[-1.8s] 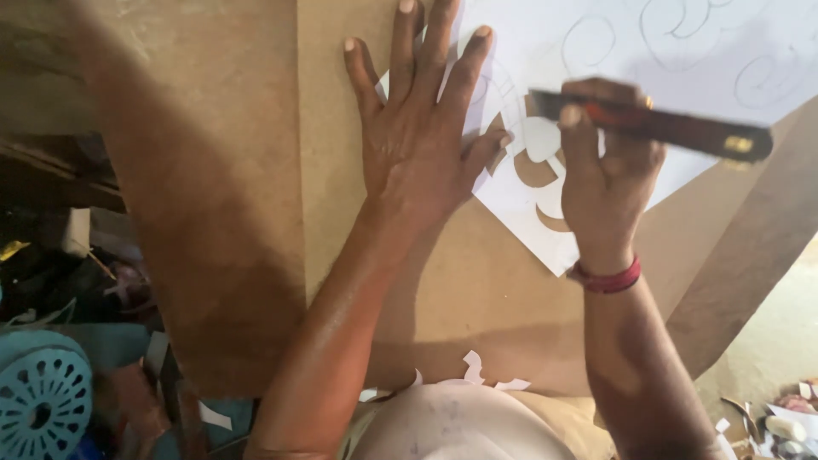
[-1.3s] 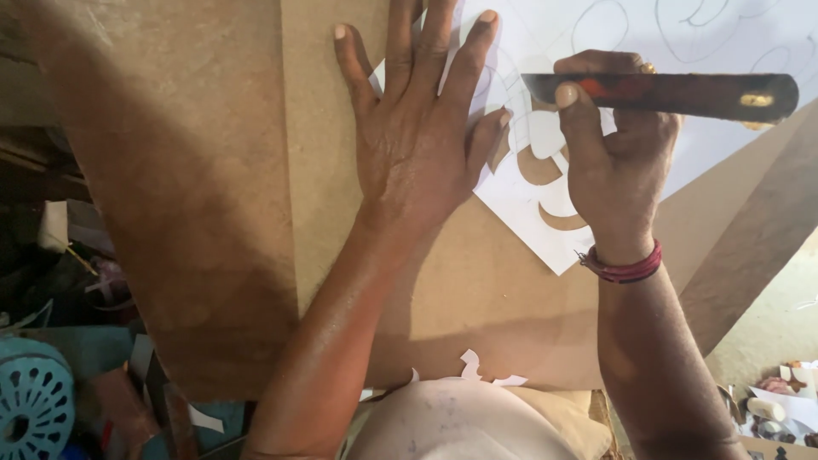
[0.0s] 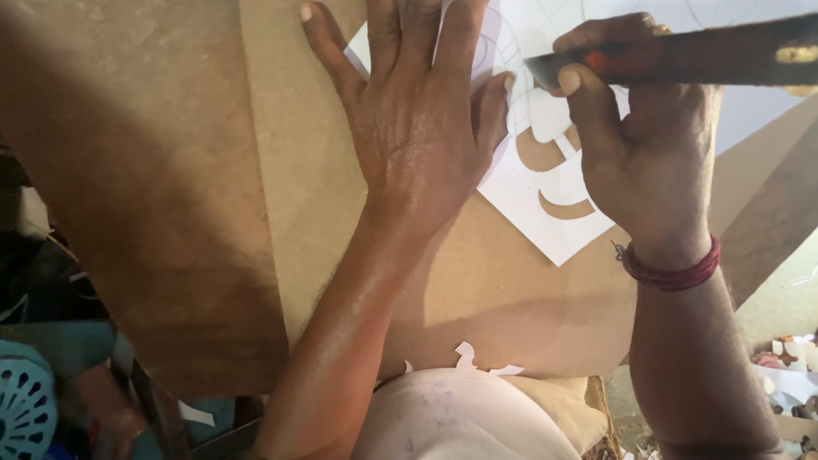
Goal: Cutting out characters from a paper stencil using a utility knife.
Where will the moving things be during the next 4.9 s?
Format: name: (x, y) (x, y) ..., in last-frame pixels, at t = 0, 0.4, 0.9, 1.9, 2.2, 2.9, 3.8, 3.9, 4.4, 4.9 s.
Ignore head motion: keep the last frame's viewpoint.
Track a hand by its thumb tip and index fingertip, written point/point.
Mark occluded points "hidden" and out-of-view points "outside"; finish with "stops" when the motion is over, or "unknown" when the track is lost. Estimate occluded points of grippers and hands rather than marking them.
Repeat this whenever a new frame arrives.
black and red utility knife: (675, 59) (677, 74) (683, 99) (717, 123) (673, 73) (656, 58) (657, 67) (658, 70) (662, 86) (665, 103)
left hand: (501, 84)/outside (502, 87)/outside (505, 84)/outside (498, 82)/outside (485, 84)/outside (487, 80)/outside (491, 77)/outside (493, 76)/outside (495, 74)/outside (486, 69)/outside
right hand: (583, 78)/(574, 70) (576, 78)/(572, 76) (586, 110)/(583, 99) (597, 117)/(598, 99) (565, 80)/(559, 63) (547, 69)/(549, 59) (550, 88)/(555, 88) (562, 100)/(560, 91) (571, 122)/(568, 110) (564, 127)/(558, 122)

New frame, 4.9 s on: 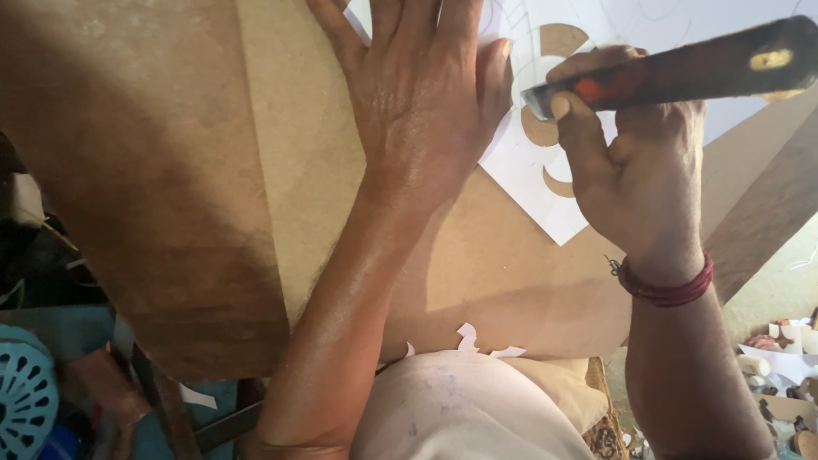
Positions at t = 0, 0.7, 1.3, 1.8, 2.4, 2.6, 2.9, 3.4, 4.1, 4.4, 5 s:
black and red utility knife: (672, 77) (733, 84) (729, 32) (723, 26) (685, 29) (676, 34) (714, 46) (684, 28) outside outside outside
left hand: (491, 46)/outside (498, 58)/outside (504, 53)/outside (497, 61)/outside (496, 60)/outside (495, 62)/outside (488, 64)/outside (500, 78)/outside stops
right hand: (570, 105)/(564, 99) (602, 81)/(600, 67) (599, 66)/(593, 43) (602, 40)/(597, 14) (578, 34)/(570, 5) (581, 32)/(573, 9) (600, 30)/(607, 8) (574, 18)/(574, 2) (533, 7)/(529, 2) (551, 3)/outside (556, 12)/outside

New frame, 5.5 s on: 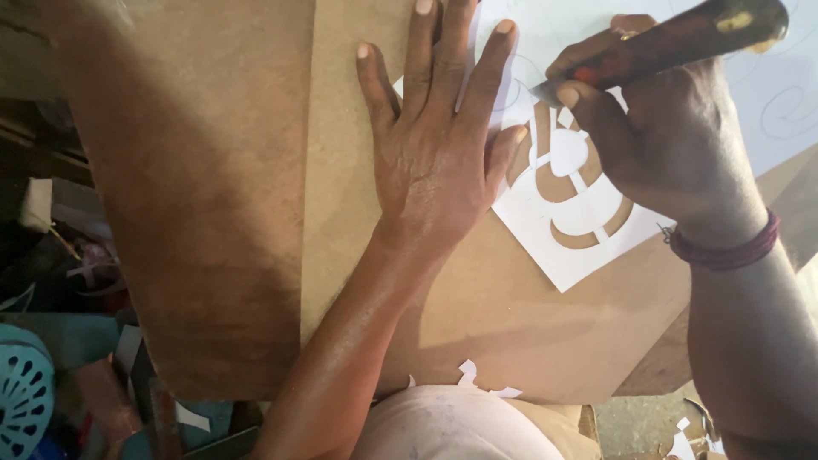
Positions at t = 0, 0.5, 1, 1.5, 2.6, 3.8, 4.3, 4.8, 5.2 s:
black and red utility knife: (662, 49) (672, 46) (694, 42) outside (554, 2) (524, 3) (544, 11) (564, 3) outside
left hand: (524, 135)/(502, 30) (524, 128)/(507, 18) (499, 123)/(458, 16) (503, 121)/(447, 5) (497, 117)/(452, 2) (500, 120)/(449, 6) (497, 118)/(446, 2) (498, 125)/(453, 5) (496, 130)/(456, 14)
right hand: (576, 96)/(569, 85) (578, 94)/(581, 79) (587, 65)/(581, 51) (526, 35)/(500, 11) outside/(527, 7) (515, 14)/(490, 25) (528, 32)/(492, 35) unknown

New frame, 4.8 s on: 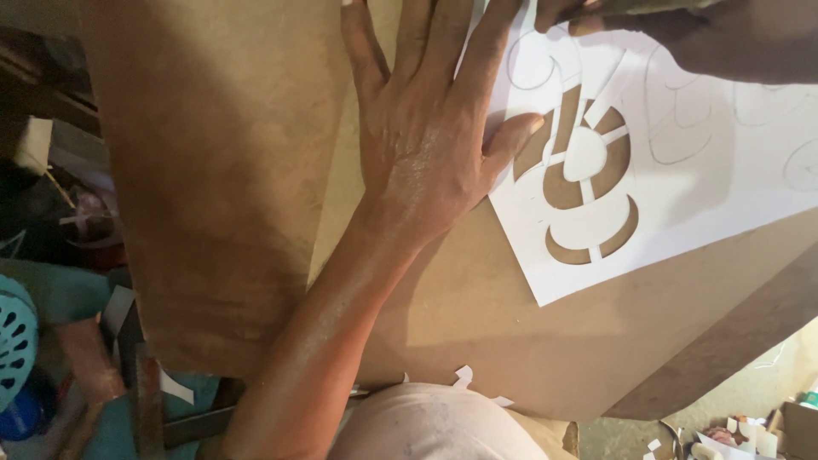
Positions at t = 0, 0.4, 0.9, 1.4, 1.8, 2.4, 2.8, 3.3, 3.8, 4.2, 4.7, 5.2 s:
black and red utility knife: (621, 9) (640, 5) (697, 8) (718, 10) (723, 19) (759, 45) (750, 69) (759, 71) (728, 108) (654, 130) (668, 126) (778, 121)
white paper stencil sheet: (657, 118) (657, 118) (657, 118) (657, 118) (657, 118) (657, 118) (657, 118) (657, 118) (657, 118) (657, 118) (657, 118) (707, 116)
left hand: (528, 125)/outside (525, 131)/outside (533, 142)/(519, 8) (538, 146)/(521, 16) (536, 149)/(523, 16) (537, 150)/(531, 13) (542, 149)/(533, 9) (537, 148)/(534, 9) (533, 136)/(518, 7) (529, 134)/(512, 3) (528, 130)/(511, 0) (522, 154)/outside

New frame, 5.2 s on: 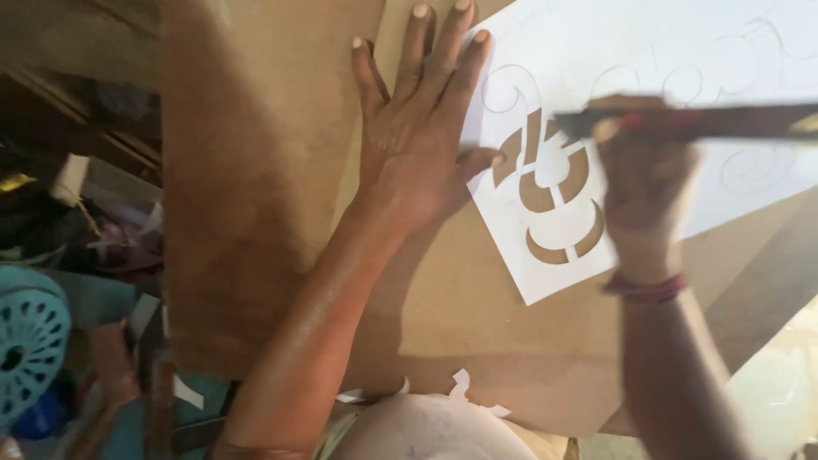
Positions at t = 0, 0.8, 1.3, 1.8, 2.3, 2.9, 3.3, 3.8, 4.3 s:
black and red utility knife: (685, 124) (728, 110) (716, 104) (705, 107) (689, 108) (682, 99) (681, 100) (681, 90) (677, 84)
white paper stencil sheet: (639, 125) (699, 141) (687, 135) stops
left hand: (492, 163)/(480, 37) (539, 188)/(527, 60) (549, 192)/(537, 66) stops
right hand: (603, 125)/(604, 112) (626, 100)/(640, 89) (620, 97)/(625, 95) (620, 94)/(623, 80) (605, 92)/(596, 85) (598, 95)/(594, 88) (592, 97)/(590, 90) (598, 103)/(586, 92) (592, 105)/(584, 93)

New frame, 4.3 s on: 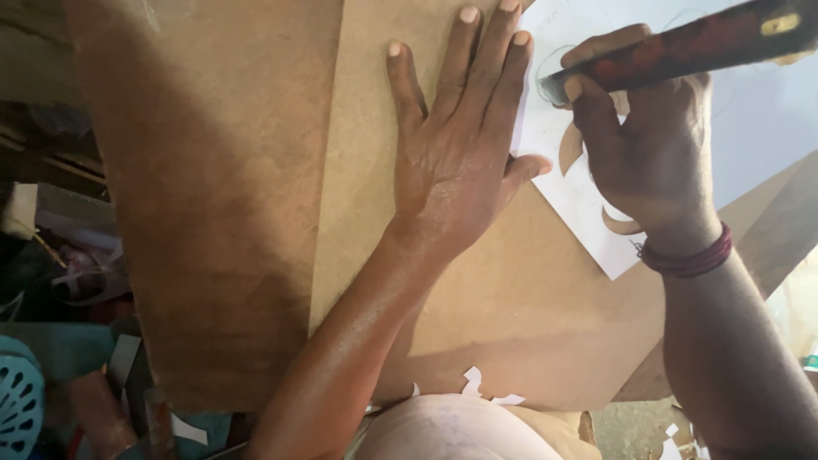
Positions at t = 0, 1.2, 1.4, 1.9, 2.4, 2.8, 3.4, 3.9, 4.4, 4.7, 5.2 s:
black and red utility knife: (677, 52) (636, 63) (634, 64) (619, 66) (619, 98) (641, 101) (737, 171) (739, 174) (741, 167) (762, 135) (751, 136)
white paper stencil sheet: (672, 102) (672, 102) (672, 102) (672, 102) (672, 102) (672, 102) (752, 138) (730, 163) stops
left hand: (541, 174)/(516, 43) (531, 177)/(504, 41) (532, 176)/(504, 41) (533, 175)/(503, 43) (529, 175)/(498, 44) (519, 186)/(501, 42) (584, 204)/(561, 90) (594, 138)/(642, 50) (585, 142)/(633, 57) (591, 137)/(655, 44) (583, 138)/(650, 49)
right hand: (584, 83)/(574, 71) (558, 96)/(553, 84) (557, 102)/(552, 88) (559, 103)/(546, 82) (573, 112)/(544, 89) (595, 121)/(571, 93) (662, 141)/(661, 126) (668, 147)/(656, 140) (667, 144)/(659, 132) (678, 131)/(668, 127) (669, 143)/(662, 132)

